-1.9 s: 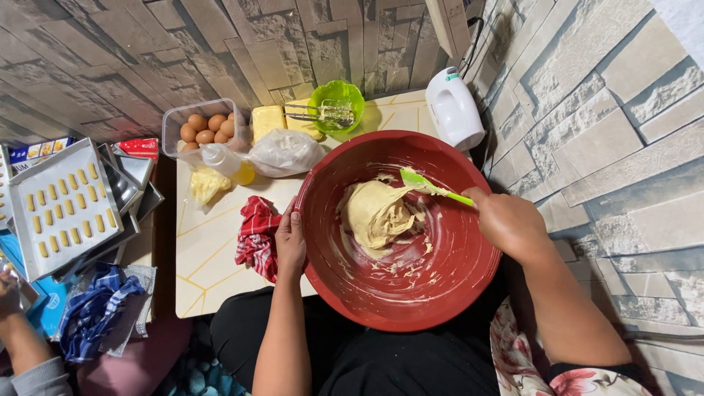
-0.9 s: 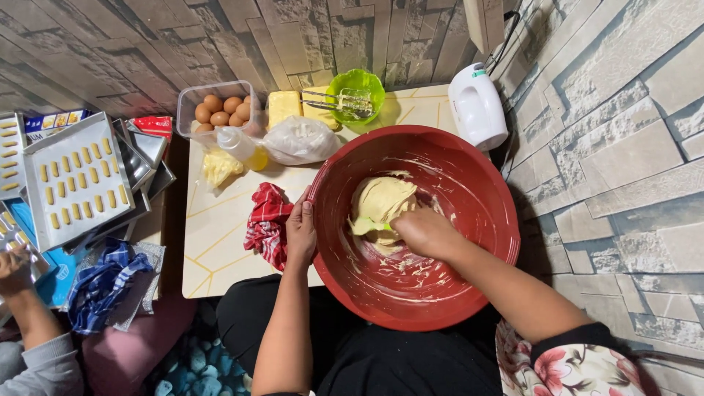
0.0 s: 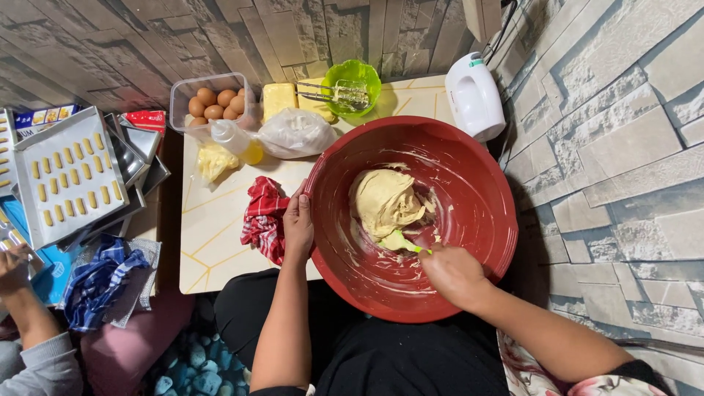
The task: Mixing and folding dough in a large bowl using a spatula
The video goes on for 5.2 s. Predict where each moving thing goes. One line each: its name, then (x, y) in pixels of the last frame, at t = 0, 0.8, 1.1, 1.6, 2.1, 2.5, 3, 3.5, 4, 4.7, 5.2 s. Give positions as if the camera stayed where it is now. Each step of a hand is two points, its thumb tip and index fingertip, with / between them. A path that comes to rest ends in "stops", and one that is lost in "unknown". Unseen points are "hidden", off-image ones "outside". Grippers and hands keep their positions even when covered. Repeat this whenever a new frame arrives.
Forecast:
green spatula: (408, 244) (387, 203) (417, 191) (454, 176) (449, 171) (392, 167) (388, 222) (415, 227) (464, 197) (392, 193) (396, 246)
right hand: (434, 264)/(431, 267) (426, 221)/(417, 210) (456, 201)/(447, 199) (502, 196)/(484, 187) (487, 192)/(477, 187) (427, 171)/(419, 171) (405, 234)/(402, 237) (472, 240)/(461, 232) (502, 217)/(498, 220) (412, 215)/(402, 212) (440, 263)/(432, 258)

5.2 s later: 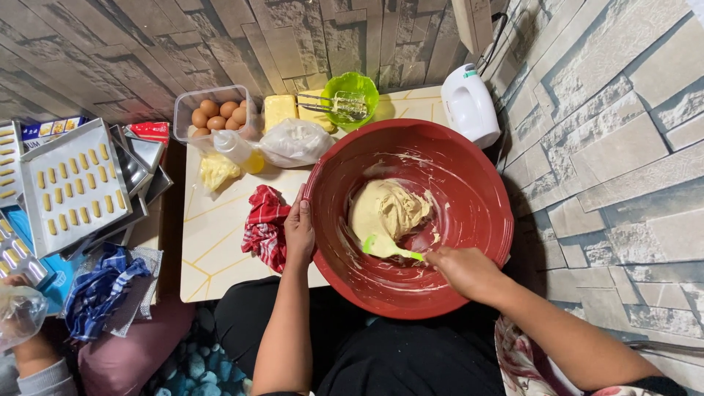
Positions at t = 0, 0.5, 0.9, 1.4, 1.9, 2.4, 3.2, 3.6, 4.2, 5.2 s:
green spatula: (395, 251) (456, 225) (456, 221) (420, 219) (414, 218) (411, 216) (408, 207) (409, 201) (404, 189) (450, 209)
right hand: (439, 267)/(431, 262) (497, 240)/(497, 243) (493, 238)/(490, 246) (445, 238)/(443, 239) (426, 233)/(421, 237) (423, 223)/(423, 233) (419, 218)/(416, 229) (422, 213)/(418, 222) (427, 211)/(424, 219) (489, 225)/(494, 237)

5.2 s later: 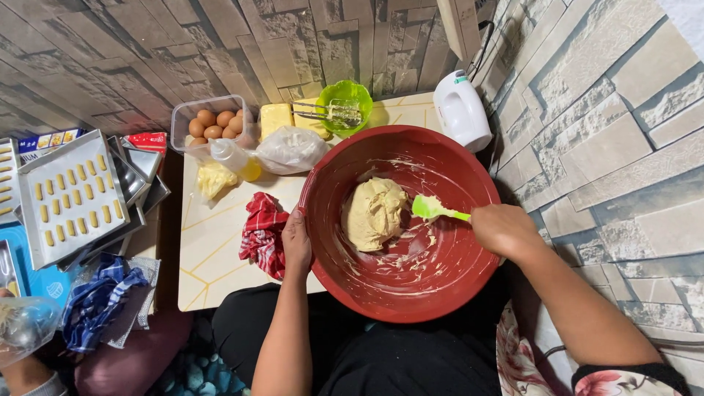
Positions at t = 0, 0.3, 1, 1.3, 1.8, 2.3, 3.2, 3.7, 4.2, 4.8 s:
large red mixing bowl: (404, 223) (407, 223) (421, 215) (420, 216) (417, 215) (411, 215) stops
green spatula: (442, 211) (422, 229) (391, 225) (391, 220) (393, 214) (414, 191) (419, 178) (437, 242) (377, 240) (387, 205)
lump of pale yellow dough: (374, 212) (376, 214) (377, 200) (378, 198) (379, 197) (375, 201) (378, 201) (378, 201) (375, 198) (384, 194)
left hand: (299, 211)/(306, 199) (304, 216)/(304, 204) (315, 214)/(314, 196) (313, 216)/(313, 200) (310, 216)/(309, 202) stops
right hand: (480, 225)/(485, 237) (457, 250)/(456, 258) (403, 229)/(400, 240) (402, 226)/(400, 236) (405, 221)/(402, 230) (430, 200)/(428, 209) (451, 208)/(440, 194) (464, 255)/(457, 248) (401, 264)/(401, 263) (412, 215)/(405, 207)

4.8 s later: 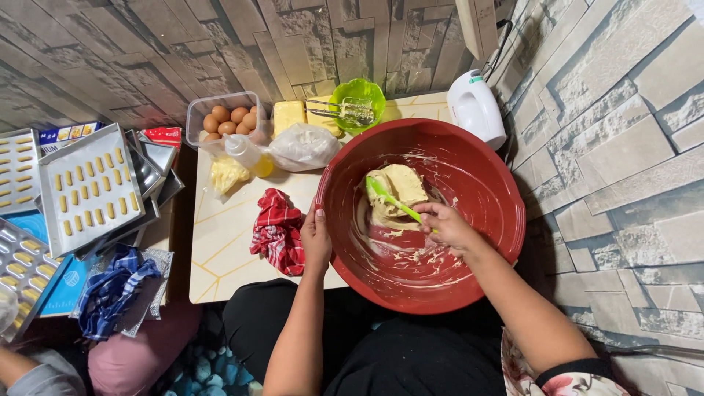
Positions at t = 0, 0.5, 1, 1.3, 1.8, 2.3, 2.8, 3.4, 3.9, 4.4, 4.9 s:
green spatula: (398, 205) (452, 198) (473, 212) (457, 204) (418, 211) (401, 223) (383, 226) (432, 203) (415, 191) (417, 191) (426, 175)
right hand: (423, 216)/(417, 208) (487, 212)/(474, 206) (504, 235)/(496, 214) (481, 226)/(472, 209) (452, 224)/(449, 224) (421, 235)/(414, 231) (404, 235)/(401, 236) (448, 210)/(446, 213) (446, 224)/(445, 219) (441, 223)/(437, 212) (453, 207)/(440, 203)

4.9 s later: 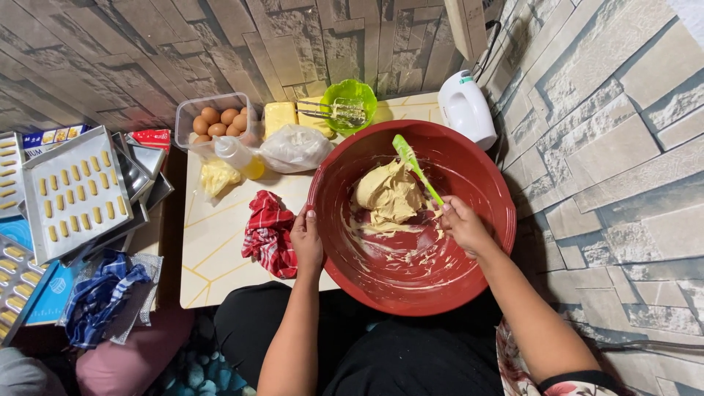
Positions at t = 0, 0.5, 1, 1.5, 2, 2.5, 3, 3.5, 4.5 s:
green spatula: (420, 174) (403, 186) (383, 203) (390, 224) (402, 226) (432, 239) (401, 243) (376, 232) (388, 191)
right hand: (447, 205)/(434, 202) (432, 218)/(423, 197) (417, 236)/(401, 221) (420, 252)/(407, 245) (451, 246)/(439, 240) (480, 259)/(468, 246) (430, 265)/(430, 268) (393, 260)/(393, 255) (405, 227)/(407, 217)

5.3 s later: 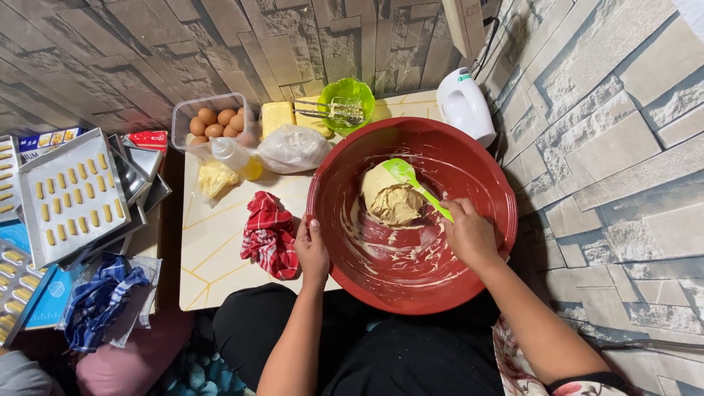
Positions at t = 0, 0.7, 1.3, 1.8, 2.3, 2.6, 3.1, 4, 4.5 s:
green spatula: (419, 188) (420, 187) (437, 178) (395, 225) (413, 245) (418, 264) (371, 217) (405, 198) (379, 179)
lump of pale yellow dough: (392, 194) (391, 194) (388, 193) (386, 199) stops
left hand: (312, 222)/(308, 209) (311, 222)/(306, 211) (311, 220)/(307, 208) (309, 222)/(306, 208) (307, 221)/(305, 207) (308, 221)/(302, 206) (309, 220)/(302, 203) (307, 215)/(302, 201) (306, 207)/(304, 193)
right hand: (442, 222)/(440, 204) (451, 215)/(443, 206) (469, 216)/(462, 200) (423, 262)/(420, 253) (446, 267)/(441, 259) (459, 275)/(454, 273) (391, 243)/(388, 238) (436, 204)/(437, 203) (378, 168)/(370, 150)

